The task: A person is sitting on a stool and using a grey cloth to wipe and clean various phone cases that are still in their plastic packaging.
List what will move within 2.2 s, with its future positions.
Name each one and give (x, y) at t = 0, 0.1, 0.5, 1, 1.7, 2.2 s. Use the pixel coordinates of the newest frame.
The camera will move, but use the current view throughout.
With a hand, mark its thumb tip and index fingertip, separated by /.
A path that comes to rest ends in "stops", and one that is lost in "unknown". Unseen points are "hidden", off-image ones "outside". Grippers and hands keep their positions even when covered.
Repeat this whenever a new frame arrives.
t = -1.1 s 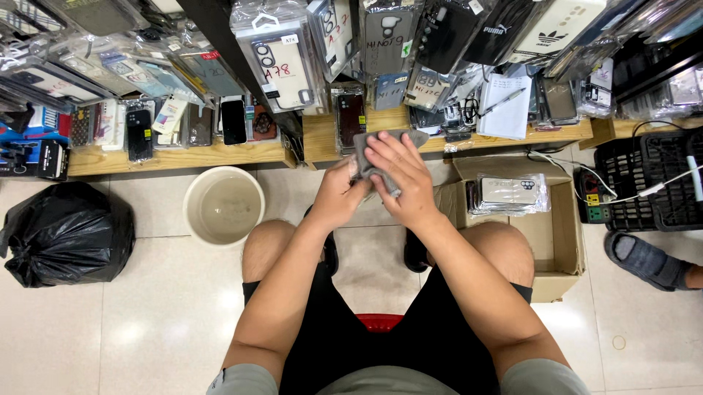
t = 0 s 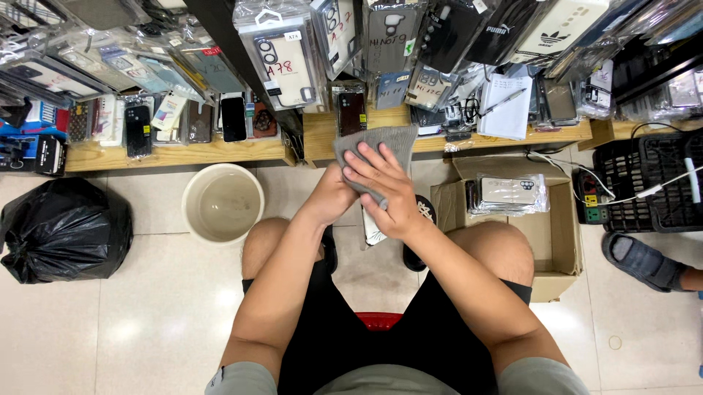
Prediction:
grey cloth: (377, 157) (376, 155) (383, 152) (416, 143) (391, 145) (385, 149)
left hand: (371, 179)/(380, 146) (372, 183)/(380, 150) (367, 189)/(370, 152) (367, 174)/(370, 155) (372, 196)/(375, 161) (372, 194)/(375, 159)
right hand: (361, 197)/(342, 171) (364, 197)/(343, 172) (393, 168)/(374, 151) (432, 151)/(418, 155) (405, 168)/(377, 140) (378, 183)/(359, 152)

